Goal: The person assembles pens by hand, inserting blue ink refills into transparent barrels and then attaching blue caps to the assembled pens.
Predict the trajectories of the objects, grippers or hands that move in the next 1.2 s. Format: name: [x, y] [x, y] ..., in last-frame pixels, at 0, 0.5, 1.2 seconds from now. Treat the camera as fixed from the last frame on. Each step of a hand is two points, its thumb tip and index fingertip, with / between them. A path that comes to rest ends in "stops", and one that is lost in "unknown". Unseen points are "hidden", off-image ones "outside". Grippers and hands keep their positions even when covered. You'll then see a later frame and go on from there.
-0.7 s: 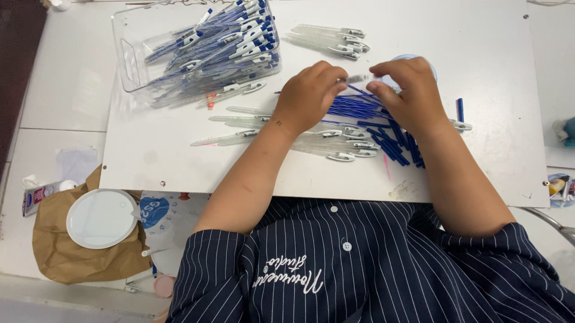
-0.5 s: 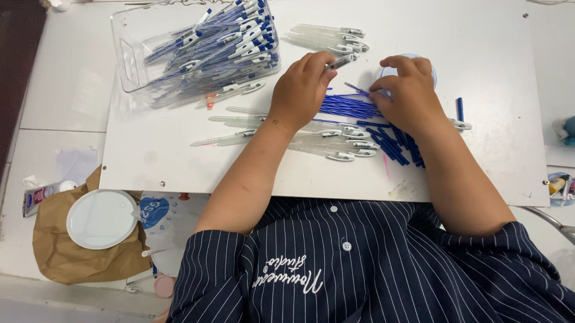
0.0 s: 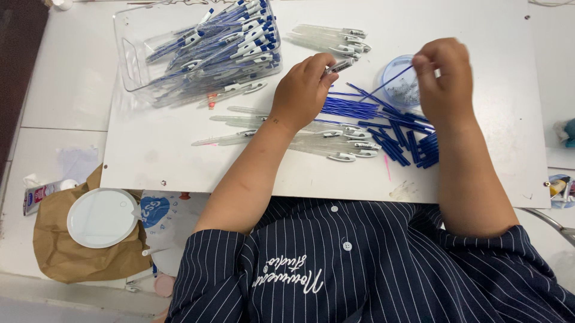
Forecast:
transparent pen barrel with white clip: [339, 66] [347, 79] [351, 83]
blue ink refill: [386, 83] [407, 63] [394, 70]
left hand: [333, 76]/[331, 65] [343, 86]/[341, 77] [347, 91]/[345, 81]
right hand: [416, 56]/[417, 64] [466, 39]/[457, 49] [430, 47]/[425, 59]

